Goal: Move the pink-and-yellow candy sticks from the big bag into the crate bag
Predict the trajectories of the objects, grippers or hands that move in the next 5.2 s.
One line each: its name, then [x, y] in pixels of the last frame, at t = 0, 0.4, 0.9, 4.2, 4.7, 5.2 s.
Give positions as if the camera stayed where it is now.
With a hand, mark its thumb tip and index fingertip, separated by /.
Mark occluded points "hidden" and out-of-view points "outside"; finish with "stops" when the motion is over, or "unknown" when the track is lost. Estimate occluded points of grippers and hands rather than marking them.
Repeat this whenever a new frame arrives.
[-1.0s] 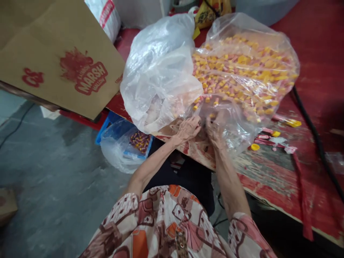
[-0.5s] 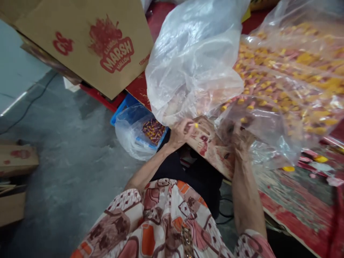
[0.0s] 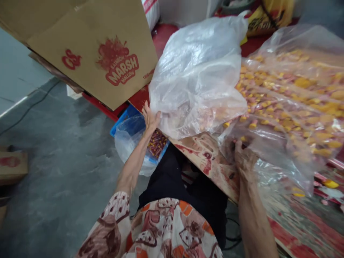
white translucent plastic bag: [198, 77] [204, 73] [202, 76] [201, 82] stops
left hand: [161, 110]/[152, 102] [166, 74]/[162, 75] [174, 109]/[175, 105] [219, 156]/[225, 153] [220, 153]/[227, 142] [215, 151]/[224, 145]

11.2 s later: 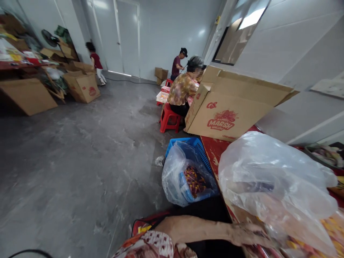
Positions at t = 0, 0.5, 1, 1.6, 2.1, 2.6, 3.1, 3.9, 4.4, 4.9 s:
bunch of pink-and-yellow candy sticks: hidden hidden [258, 247] [259, 242] [259, 238] [261, 234] [262, 233] [267, 234] [258, 232] [257, 232]
pink-and-yellow candy stick: hidden hidden hidden hidden hidden hidden hidden [287, 250] [287, 254] [292, 255]

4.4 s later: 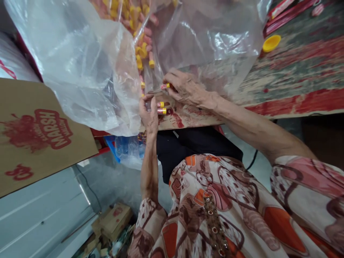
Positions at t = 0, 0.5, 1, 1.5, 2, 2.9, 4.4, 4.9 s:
bunch of pink-and-yellow candy sticks: [160, 108] [160, 108] [158, 111] [160, 113] [155, 111] [151, 109] hidden hidden
pink-and-yellow candy stick: [166, 86] [165, 82] [157, 81] [154, 92] [152, 87] [156, 89] [157, 85] [156, 92]
left hand: [150, 95]/[151, 96] [159, 98]/[159, 94] [156, 101]/[155, 100] [162, 106]/[158, 104] [153, 102]/[152, 105] [145, 101]/[146, 103] [116, 140]/[118, 138] [120, 109]/[125, 107]
right hand: [163, 89]/[164, 89] [165, 86]/[160, 83] [157, 85]/[154, 80] [153, 92]/[153, 92] [153, 87]/[151, 87] [153, 91]/[151, 92] [161, 87]/[151, 84] [156, 93]/[157, 95]

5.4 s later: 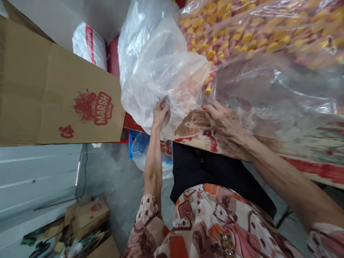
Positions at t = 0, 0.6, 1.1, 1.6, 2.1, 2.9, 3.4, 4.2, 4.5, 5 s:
pink-and-yellow candy stick: [203, 110] [198, 114] [202, 119] [201, 119] hidden hidden hidden hidden hidden hidden
pink-and-yellow candy stick: hidden hidden hidden hidden hidden [205, 104] [203, 109] [206, 103] [207, 101] [194, 115]
pink-and-yellow candy stick: hidden hidden hidden hidden hidden hidden hidden hidden [176, 121] [187, 129]
right hand: [204, 111]/[202, 112] [196, 113]/[199, 114] [220, 98]/[213, 99] [218, 89]/[213, 80] [208, 90]/[203, 83] [209, 108]/[203, 107] [206, 111]/[200, 110] [206, 103]/[203, 106] [205, 102]/[203, 104] [191, 112]/[194, 110]

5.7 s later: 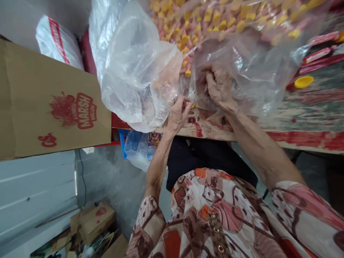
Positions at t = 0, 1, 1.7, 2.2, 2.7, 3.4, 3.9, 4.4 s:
pink-and-yellow candy stick: [190, 105] [188, 108] [187, 108] [186, 106] [184, 104] [183, 112] [181, 113] [187, 111]
pink-and-yellow candy stick: hidden hidden hidden hidden hidden [198, 79] [192, 80] [191, 85]
left hand: [192, 99]/[189, 104] [186, 99]/[185, 105] [188, 103]/[186, 104] [190, 105]/[190, 106] [179, 100]/[180, 104] [175, 102]/[176, 99] [184, 103]/[183, 101] [183, 100]/[182, 103]
right hand: [204, 70]/[198, 72] [188, 76]/[185, 71] [181, 74]/[178, 65] [200, 82]/[195, 78] [195, 76]/[187, 73] [198, 84]/[193, 81] [195, 85]/[189, 83] [192, 86]/[188, 88]

